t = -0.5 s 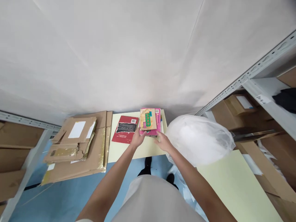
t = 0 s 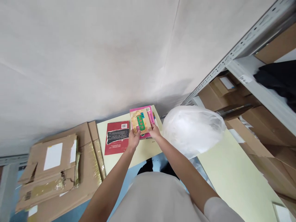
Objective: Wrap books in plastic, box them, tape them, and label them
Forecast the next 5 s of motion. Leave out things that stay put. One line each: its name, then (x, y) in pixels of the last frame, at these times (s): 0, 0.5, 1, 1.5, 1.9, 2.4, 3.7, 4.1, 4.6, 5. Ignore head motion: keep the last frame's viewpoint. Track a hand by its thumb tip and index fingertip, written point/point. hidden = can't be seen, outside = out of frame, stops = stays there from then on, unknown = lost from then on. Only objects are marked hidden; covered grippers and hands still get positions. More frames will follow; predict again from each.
tan book with green title panel: (141, 121) (142, 128) (175, 148) (252, 188) (286, 211) (283, 203) outside outside outside outside
right hand: (147, 131)/(147, 125) (151, 135)/(151, 126) (189, 143)/(184, 135) outside/(277, 187) outside outside outside outside outside outside

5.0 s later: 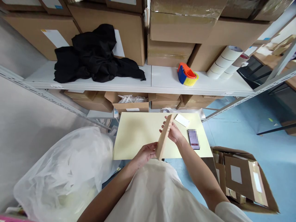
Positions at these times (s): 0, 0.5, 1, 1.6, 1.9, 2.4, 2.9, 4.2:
tan book with green title panel: (164, 137) (159, 134) (159, 132) (158, 130) (153, 131) (132, 125) (129, 123) (127, 120)
left hand: (154, 145)/(160, 144) (149, 143)/(149, 139) (149, 141)/(149, 135) (148, 139)/(146, 129) (143, 138)/(143, 129) (124, 130)/(126, 124) (122, 129)/(123, 123) (131, 123)/(130, 119)
right hand: (168, 122)/(166, 118) (168, 120)/(170, 117) (170, 139)/(171, 128) (168, 136)/(169, 126) (161, 135)/(162, 126) (139, 126)/(138, 121) (134, 125)/(134, 120) (143, 123)/(145, 120)

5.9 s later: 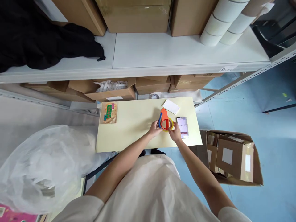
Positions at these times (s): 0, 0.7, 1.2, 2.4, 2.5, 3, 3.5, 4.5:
left hand: (165, 129)/(162, 121) (160, 132)/(159, 126) (137, 153)/(136, 148) outside outside outside (48, 178)/(35, 176) outside
right hand: (168, 127)/(172, 122) (168, 129)/(172, 124) (157, 140)/(155, 133) outside outside (28, 219)/(26, 210) (19, 186)/(37, 180) outside

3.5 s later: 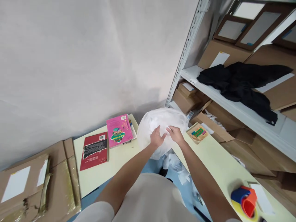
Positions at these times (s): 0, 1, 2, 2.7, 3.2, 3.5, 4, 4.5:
tan book with green title panel: (197, 133) (197, 133) (197, 133) (197, 133) (198, 133) (200, 133) (215, 166) (204, 172)
translucent white wrapping sheet: (163, 128) (193, 116) (212, 166) (202, 162) (203, 156) stops
left hand: (166, 135)/(160, 126) (161, 111)/(162, 109) (194, 145)/(193, 133) (188, 165)/(189, 154) (192, 134)/(188, 131) (193, 133)/(194, 132) (201, 162)/(202, 160) (192, 169)/(194, 167)
right hand: (167, 128)/(167, 132) (223, 118)/(220, 117) (225, 189)/(229, 190) (204, 179)/(210, 170) (201, 141)/(202, 142) (205, 139)/(203, 139) (221, 174)/(220, 175) (209, 185)/(208, 182)

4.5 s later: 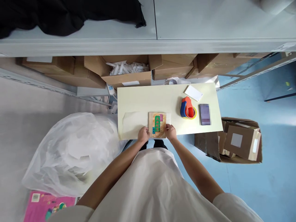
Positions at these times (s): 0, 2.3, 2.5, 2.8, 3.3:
tan book with green title panel: (157, 125) (156, 113) (152, 114) stops
translucent white wrapping sheet: (141, 124) (148, 113) (151, 117) stops
left hand: (149, 133)/(150, 130) (148, 114)/(154, 117) unknown
right hand: (165, 129)/(164, 126) (159, 116)/(156, 112) (153, 119)/(150, 114) (150, 121)/(147, 114) (158, 119)/(158, 113)

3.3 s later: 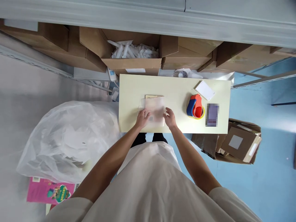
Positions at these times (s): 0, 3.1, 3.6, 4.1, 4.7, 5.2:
tan book with green title panel: (154, 110) (134, 91) stops
translucent white wrapping sheet: (153, 112) (134, 94) stops
left hand: (149, 113)/(147, 111) (128, 100)/(131, 102) (127, 99)/(130, 101) unknown

